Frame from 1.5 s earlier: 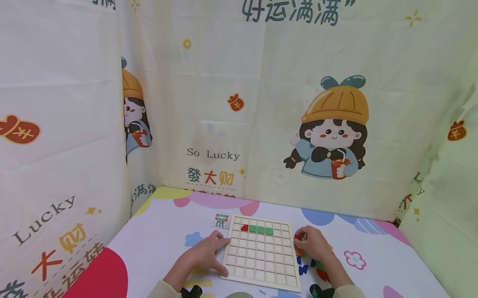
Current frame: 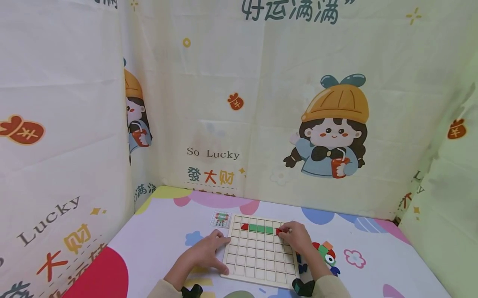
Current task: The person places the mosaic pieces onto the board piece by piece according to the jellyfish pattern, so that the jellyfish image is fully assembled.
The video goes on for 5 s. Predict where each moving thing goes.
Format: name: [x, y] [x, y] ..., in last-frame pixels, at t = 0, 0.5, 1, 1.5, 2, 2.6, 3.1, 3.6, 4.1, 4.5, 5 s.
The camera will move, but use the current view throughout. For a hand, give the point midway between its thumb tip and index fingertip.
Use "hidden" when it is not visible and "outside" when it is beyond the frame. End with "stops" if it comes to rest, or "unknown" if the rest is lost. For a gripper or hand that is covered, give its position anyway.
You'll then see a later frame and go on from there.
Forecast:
orange square tile: [298, 248] [298, 248] [298, 248] [298, 248] [300, 249] [299, 248] [295, 245] [285, 242] [279, 239] stops
right hand: [279, 235] [278, 235] [285, 235] [298, 242] [300, 254] [300, 254] [295, 249] [284, 246] [279, 243] [277, 243] [300, 243]

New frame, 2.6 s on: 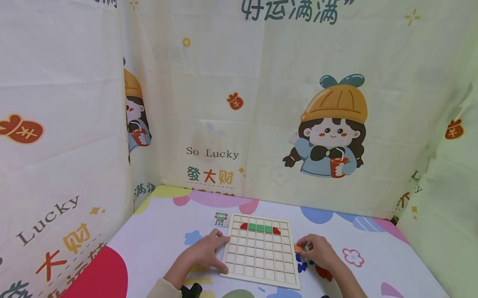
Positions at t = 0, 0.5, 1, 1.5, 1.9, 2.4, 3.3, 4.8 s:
orange square tile: [298, 248] [294, 244] [284, 242] [278, 239] stops
orange square tile: [326, 245] [326, 245] [326, 245] [326, 245] [326, 245] [326, 244] [327, 244] [301, 238]
right hand: [299, 253] [294, 248] [283, 246] [278, 242] [277, 242] [299, 242] [328, 247] [301, 241]

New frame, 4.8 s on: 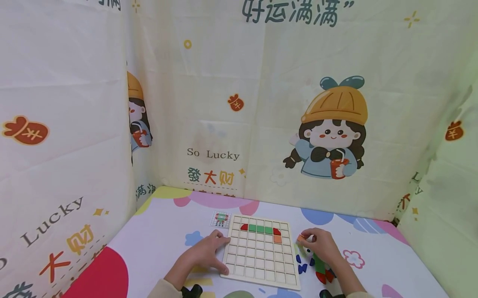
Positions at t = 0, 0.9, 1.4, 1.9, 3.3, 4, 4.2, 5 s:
orange square tile: [301, 239] [265, 238] [254, 238] [254, 238] [243, 235] stops
right hand: [301, 242] [263, 241] [252, 243] [255, 243] [244, 239] [251, 240] [257, 240] [303, 251]

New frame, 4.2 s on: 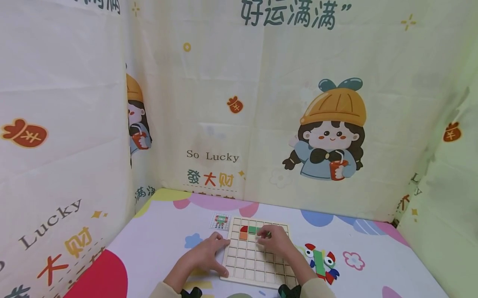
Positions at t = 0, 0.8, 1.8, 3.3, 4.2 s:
white eye tile: [309, 252] hidden [301, 248] [268, 240] [269, 240]
right hand: [257, 242] [303, 252] [301, 254] [267, 244] [284, 246]

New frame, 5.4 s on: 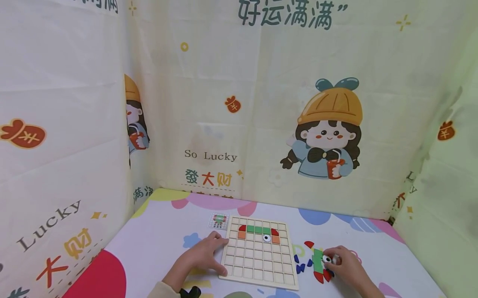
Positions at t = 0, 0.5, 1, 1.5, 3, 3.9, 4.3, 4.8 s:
white eye tile: [327, 259] [318, 254] [296, 246] [280, 238] [271, 238] [258, 236] [251, 237] [250, 236]
right hand: [325, 263] [316, 258] [294, 250] [278, 242] [271, 242] [257, 241] [250, 241] [250, 240]

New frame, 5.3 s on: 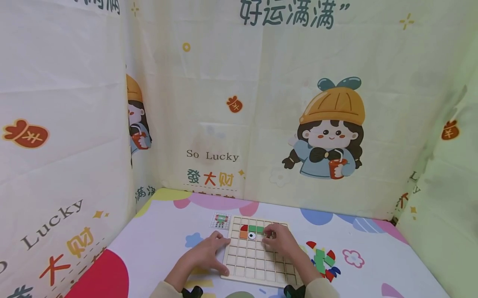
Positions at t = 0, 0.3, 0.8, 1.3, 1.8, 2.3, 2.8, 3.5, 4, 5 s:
red quarter-circle tile: [311, 244] [311, 244] [311, 244] [311, 243] [308, 243] [293, 243] [283, 245] [280, 247] [282, 248] [278, 246]
right hand: [262, 240] [277, 241] [306, 245] [313, 249] [310, 250] [294, 249] [284, 250] [278, 249] stops

